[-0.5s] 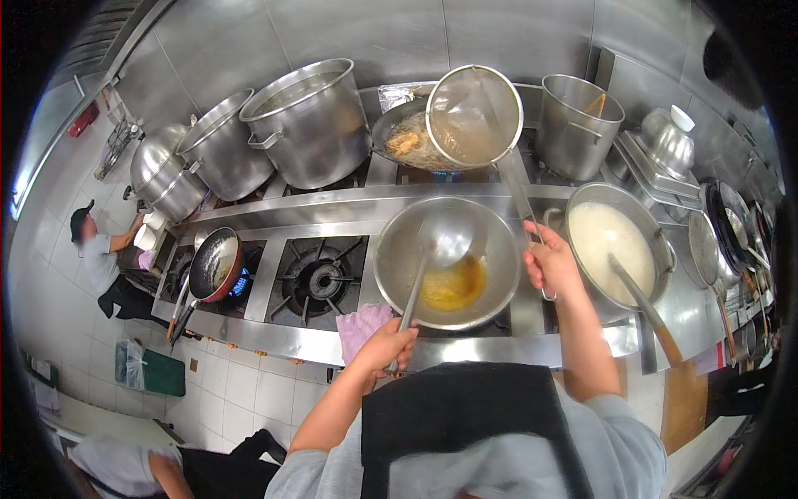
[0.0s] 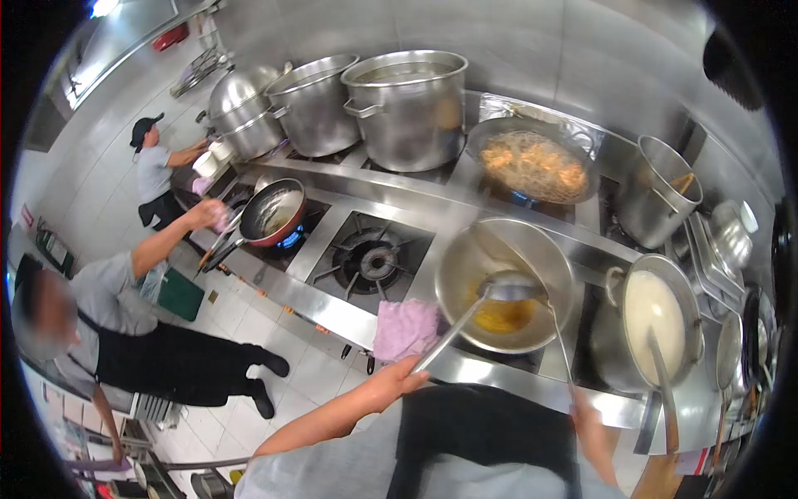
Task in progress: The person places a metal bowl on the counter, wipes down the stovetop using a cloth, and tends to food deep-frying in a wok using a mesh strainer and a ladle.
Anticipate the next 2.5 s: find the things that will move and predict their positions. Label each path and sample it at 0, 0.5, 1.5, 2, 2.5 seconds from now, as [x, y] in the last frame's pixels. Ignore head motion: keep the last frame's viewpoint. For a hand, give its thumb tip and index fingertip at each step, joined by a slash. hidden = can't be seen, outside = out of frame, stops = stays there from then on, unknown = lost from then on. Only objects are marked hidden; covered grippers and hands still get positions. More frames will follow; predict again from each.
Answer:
round mesh strainer with long handle: [509, 259] [517, 265] [620, 140] [591, 131] [590, 137]
steel ladle: [507, 287] [511, 277] [509, 262] stops
left hand: [423, 368]/[426, 357] [438, 356]/[443, 362] [413, 331]/[409, 313] [413, 331]/[413, 310] [414, 331]/[415, 310]
right hand: [578, 400]/[577, 379] [572, 405]/[572, 381] [609, 309]/[611, 288] [594, 236]/[604, 220] [590, 221]/[598, 209]

